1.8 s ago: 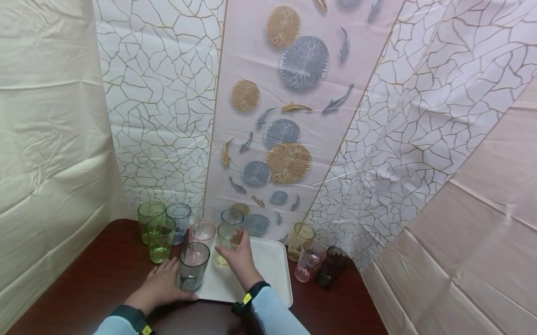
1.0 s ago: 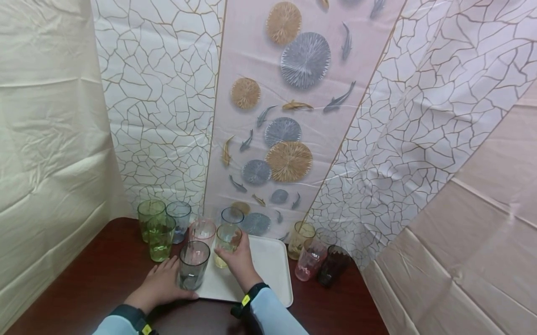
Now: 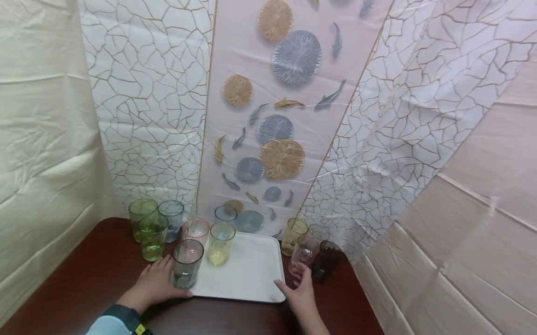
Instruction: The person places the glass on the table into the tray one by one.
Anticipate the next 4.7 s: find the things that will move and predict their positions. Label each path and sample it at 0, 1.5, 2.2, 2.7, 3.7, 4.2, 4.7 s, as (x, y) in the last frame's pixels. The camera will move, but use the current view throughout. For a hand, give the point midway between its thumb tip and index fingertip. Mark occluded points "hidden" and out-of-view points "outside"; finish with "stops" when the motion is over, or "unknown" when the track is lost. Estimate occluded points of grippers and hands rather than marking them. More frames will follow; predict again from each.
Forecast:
dark gray glass: (326, 261) (327, 260) (328, 261) (329, 268) (258, 264) (229, 261) (219, 264)
right hand: (291, 269) (334, 256) (334, 257) (333, 264) (261, 261) (232, 257) (223, 261)

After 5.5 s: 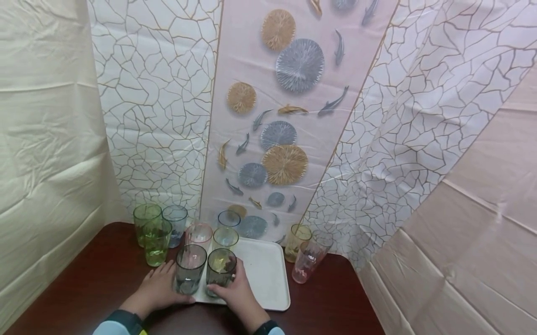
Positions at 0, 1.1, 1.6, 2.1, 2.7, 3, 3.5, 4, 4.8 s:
pink glass: (307, 263) (307, 263) (306, 260) (306, 260) (294, 256) (275, 244) (256, 228) (250, 232) (250, 233)
right hand: (226, 267) (315, 270) (312, 255) (312, 254) (301, 246) (282, 237) (261, 221) (257, 223) (256, 229)

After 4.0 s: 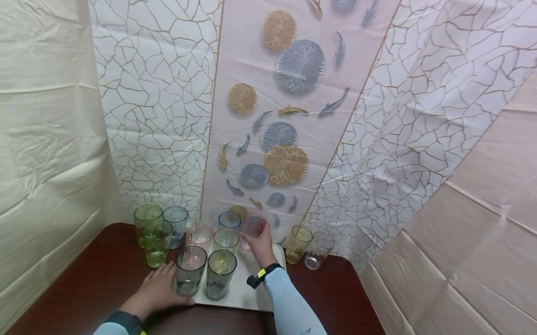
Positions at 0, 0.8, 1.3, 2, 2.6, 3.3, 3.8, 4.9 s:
clear glass: (318, 251) (318, 251) (318, 251) (318, 251) (320, 252) (322, 262) (288, 259) (247, 254)
right hand: (257, 225) (257, 231) (286, 254) (329, 253) (326, 244) (328, 253) (294, 251) (254, 247)

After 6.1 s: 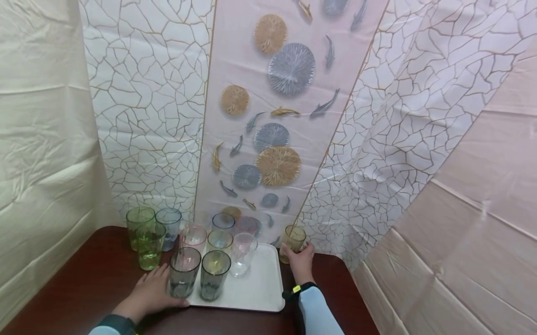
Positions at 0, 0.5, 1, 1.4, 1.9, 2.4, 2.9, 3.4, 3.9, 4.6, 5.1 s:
yellow glass: (292, 243) (292, 243) (292, 242) (291, 242) (280, 257) (256, 268) (243, 275) (241, 276) (241, 276) (244, 272) (244, 272)
right hand: (301, 241) (299, 234) (299, 234) (299, 235) (287, 248) (260, 260) (249, 267) (247, 268) (249, 268) (263, 293) (262, 299)

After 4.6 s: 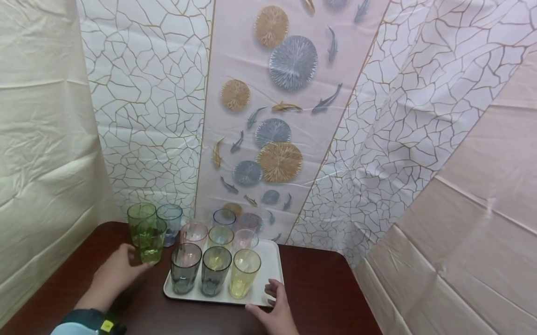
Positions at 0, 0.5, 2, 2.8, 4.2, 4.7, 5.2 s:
green glass: (151, 241) (151, 241) (211, 294) (235, 304) (272, 231) (268, 233) (267, 234)
left hand: (154, 256) (154, 233) (214, 285) (209, 292) (170, 285) stops
right hand: (264, 289) (263, 295) (225, 289) (242, 294) (280, 223) (276, 226) (276, 227)

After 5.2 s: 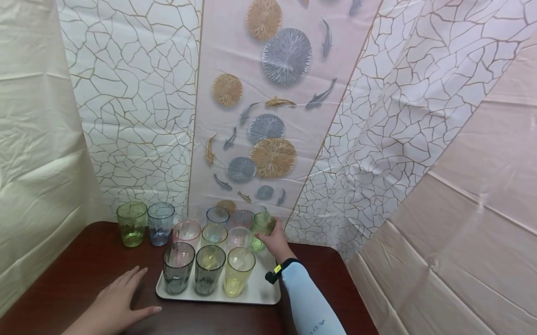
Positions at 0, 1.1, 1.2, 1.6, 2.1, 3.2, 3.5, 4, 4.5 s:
green glass: (133, 224) (133, 224) (133, 224) (133, 224) (133, 224) (125, 227) (122, 241) (144, 280) (204, 312)
right hand: (270, 224) (281, 266) (279, 274) (270, 294) (269, 298) (272, 300) (272, 299) (265, 302) (237, 310)

